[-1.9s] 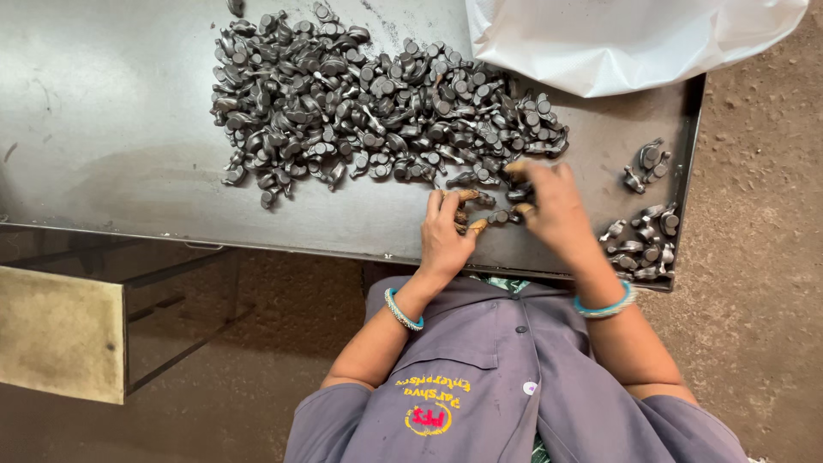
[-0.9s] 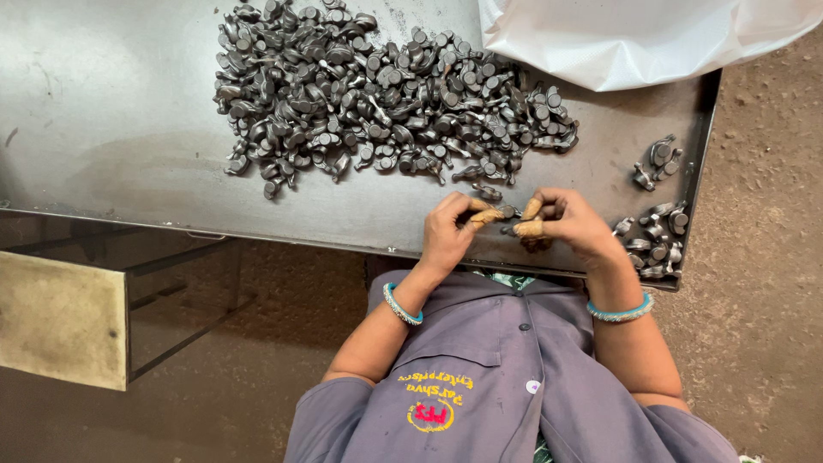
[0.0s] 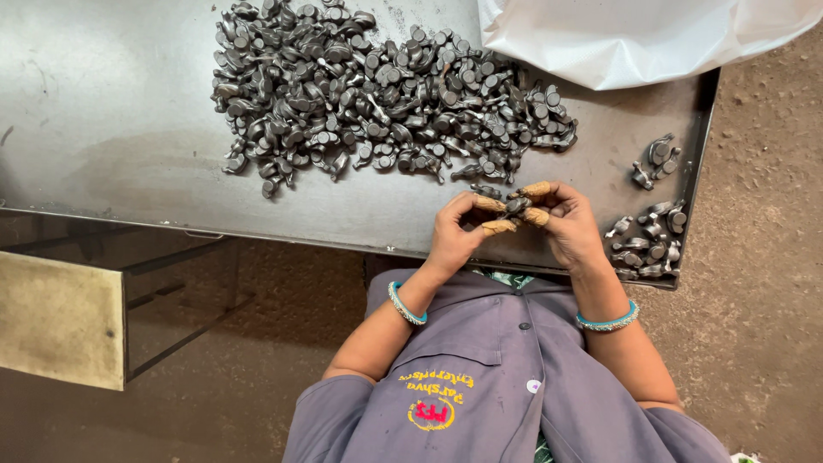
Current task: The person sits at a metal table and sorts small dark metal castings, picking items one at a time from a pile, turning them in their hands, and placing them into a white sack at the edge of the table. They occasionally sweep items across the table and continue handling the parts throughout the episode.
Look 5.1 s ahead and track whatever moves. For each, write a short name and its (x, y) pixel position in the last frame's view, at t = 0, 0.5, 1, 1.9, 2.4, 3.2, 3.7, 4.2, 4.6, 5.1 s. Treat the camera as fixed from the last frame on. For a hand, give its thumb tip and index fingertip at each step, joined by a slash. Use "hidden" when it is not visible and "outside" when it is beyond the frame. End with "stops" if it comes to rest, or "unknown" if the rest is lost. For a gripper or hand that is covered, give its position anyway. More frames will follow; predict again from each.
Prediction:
small dark metal casting: (486, 192) (486, 192) (490, 192) (514, 205) hidden hidden hidden hidden hidden hidden
small dark metal casting: (468, 171) (468, 171) (468, 171) (468, 171) (468, 171) (533, 190) (526, 206) hidden hidden hidden
small dark metal casting: hidden hidden hidden hidden hidden (498, 158) (498, 158) (500, 158) (511, 187) (517, 195)
left hand: (505, 226)/(497, 208) (494, 209)/(494, 205) (457, 189)/(454, 181) (463, 198)/(457, 175) (463, 201)/(461, 168) (481, 212)/(482, 186) (501, 223)/(502, 194) (481, 210)/(477, 184) (495, 197)/(495, 175) (499, 205)/(498, 192)
right hand: (530, 210)/(531, 191) (524, 213)/(520, 208) (488, 208)/(494, 182) (530, 195)/(519, 186) (486, 205)/(486, 168) (538, 199)/(548, 180) (539, 205)/(537, 190) (506, 164)/(497, 154) (530, 190)/(544, 172) (533, 199)/(545, 180)

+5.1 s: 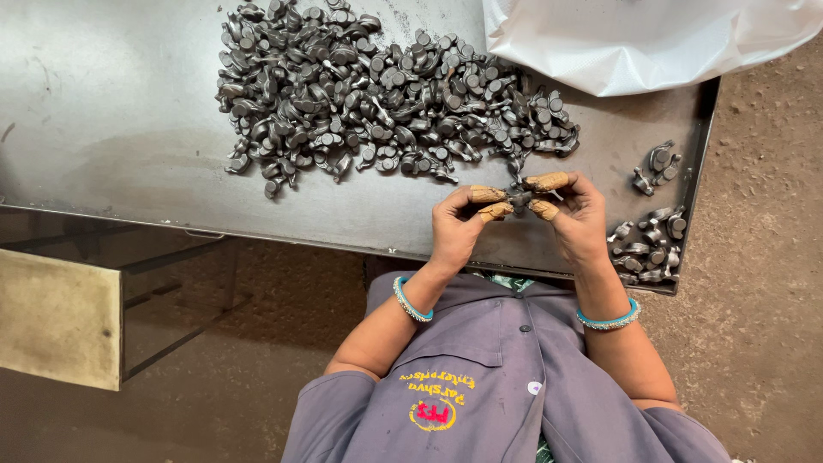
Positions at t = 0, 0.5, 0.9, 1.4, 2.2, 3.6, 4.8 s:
small dark metal casting: (518, 199) (510, 197) (518, 202) (558, 189) hidden hidden hidden
small dark metal casting: hidden hidden (512, 207) (512, 207) (519, 199) (536, 188) hidden
small dark metal casting: hidden hidden hidden hidden hidden (500, 200) (577, 154)
left hand: (500, 208)/(499, 196) (498, 209)/(497, 198) (493, 199)/(490, 189) (497, 209)/(490, 190) (438, 195)/(434, 140) (488, 216)/(490, 172) (484, 206)/(478, 194)
right hand: (534, 204)/(546, 185) (519, 203)/(526, 183) (522, 215)/(531, 187) (547, 196)/(556, 179) (516, 208)/(527, 186) (548, 196)/(566, 172) (573, 181)/(586, 163)

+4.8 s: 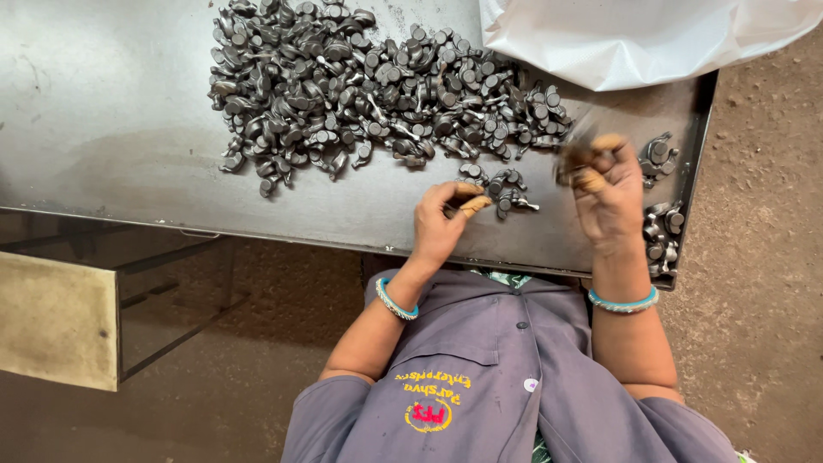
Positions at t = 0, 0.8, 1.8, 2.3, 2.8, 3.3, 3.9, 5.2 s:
small dark metal casting: (513, 179) (513, 179) (514, 176) (526, 197) (519, 210) hidden hidden hidden
small dark metal casting: hidden hidden hidden hidden (498, 183) (503, 186) (525, 191) hidden
left hand: (481, 202)/(475, 191) (503, 218)/(502, 201) (482, 203)/(476, 192) (500, 216)/(505, 190) (492, 215)/(496, 199) (477, 199)/(470, 182) (501, 219)/(494, 191) (471, 194)/(460, 164)
right hand: (571, 177)/(584, 158) (536, 208)/(536, 187) (509, 187)/(516, 161) (537, 203)/(543, 180) (528, 214)/(530, 200) (514, 192)/(501, 174) (535, 199)/(540, 170) (486, 227)/(512, 198)

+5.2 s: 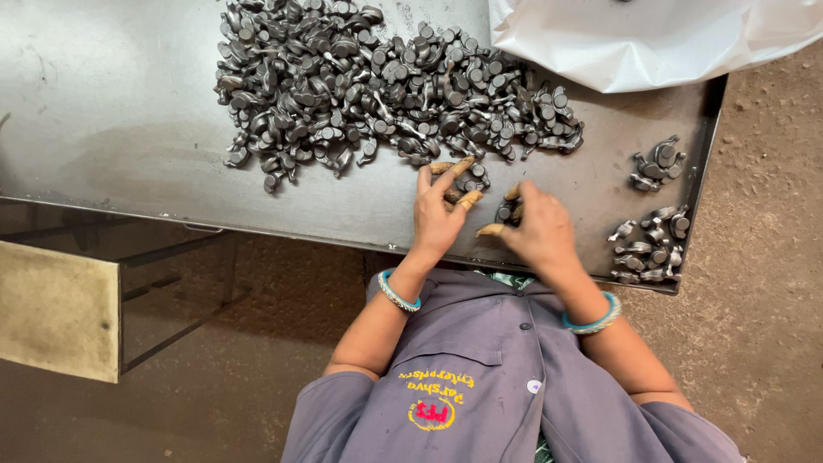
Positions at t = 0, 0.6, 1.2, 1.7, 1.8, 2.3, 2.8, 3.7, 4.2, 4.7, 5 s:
small dark metal casting: (508, 212) (552, 193) (538, 204) hidden hidden hidden hidden hidden hidden hidden hidden
small dark metal casting: (478, 172) (492, 187) (499, 189) (506, 195) (521, 191) (555, 201) (615, 103) hidden hidden hidden hidden
small dark metal casting: (465, 188) (484, 197) (484, 207) (473, 211) (476, 210) (519, 199) (518, 198) (536, 204) (522, 197) (648, 1) hidden
left hand: (475, 194)/(464, 164) (490, 211)/(489, 180) (487, 219)/(486, 185) (477, 221)/(469, 183) (480, 219)/(470, 182) (509, 219)/(504, 186) (491, 220)/(492, 198) (512, 223)/(498, 200) (504, 219)/(492, 188) (435, 174)/(414, 124) (450, 178)/(431, 131)
right hand: (489, 227)/(517, 198) (565, 198)/(550, 181) (547, 212)/(547, 188) (514, 203)/(515, 182) (516, 202)/(530, 177) (565, 192)/(552, 181) (590, 176)/(599, 146) (556, 203)/(559, 175) (537, 196)/(536, 177) (544, 119)/(558, 86) (470, 164)/(463, 135)

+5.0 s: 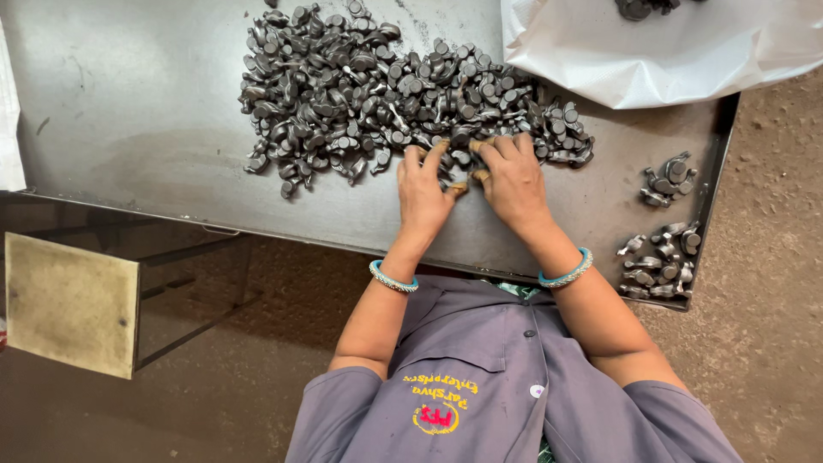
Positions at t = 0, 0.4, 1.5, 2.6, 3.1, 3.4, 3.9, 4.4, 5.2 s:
small dark metal casting: hidden (516, 198) (555, 219) hidden hidden hidden hidden hidden hidden
small dark metal casting: hidden (493, 205) (526, 214) (556, 212) (621, 87) hidden hidden hidden hidden
small dark metal casting: hidden (513, 171) (513, 171) (513, 171) (513, 171) (517, 174) (532, 213) (570, 208) hidden
left hand: (461, 189)/(443, 142) (495, 223)/(484, 179) (502, 236)/(501, 213) (496, 234)/(493, 214) (492, 238)/(490, 212) (492, 239)/(490, 213) (497, 235)/(494, 213) (496, 234)/(486, 213) (484, 245)/(477, 230)
right hand: (481, 176)/(475, 147) (519, 209)/(528, 191) (569, 224)/(556, 206) (570, 214)/(559, 198) (568, 194)/(577, 154) (526, 217)/(514, 185) (535, 227)/(547, 208) (585, 208)/(564, 198) (501, 219)/(508, 195)

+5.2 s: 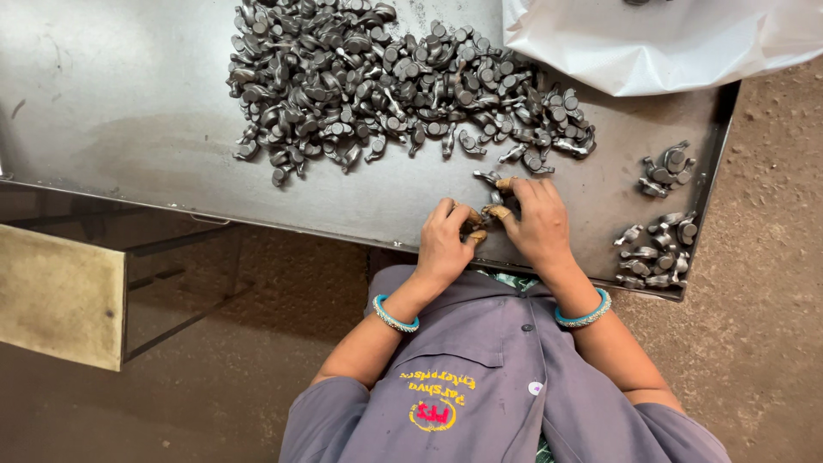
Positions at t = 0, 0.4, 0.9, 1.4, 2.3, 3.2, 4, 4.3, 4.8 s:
small dark metal casting: (496, 198) (539, 190) (538, 202) (552, 208) hidden hidden hidden hidden hidden
small dark metal casting: (481, 220) (506, 212) (511, 209) (516, 206) (524, 207) (664, 10) hidden hidden hidden
small dark metal casting: (489, 179) (489, 179) (489, 179) (489, 179) (489, 179) (489, 179) (542, 204) (553, 196) hidden
small dark metal casting: hidden hidden (469, 143) (469, 143) (469, 143) (470, 141) (481, 189) (489, 198) (512, 207)
left hand: (480, 235)/(472, 220) (493, 223)/(495, 206) (511, 215)/(512, 198) (490, 214)/(491, 200) (516, 221)/(510, 205) (460, 173)/(468, 130) (482, 203)/(486, 174) (488, 209)/(495, 183) (510, 226)/(511, 188)
right hand: (497, 209)/(505, 185) (542, 195)/(556, 172) (547, 212)/(551, 188) (550, 202)/(552, 188) (543, 202)/(544, 187) (513, 184)/(528, 158) (555, 208)/(550, 186) (565, 201)/(565, 181) (547, 183)/(554, 173)

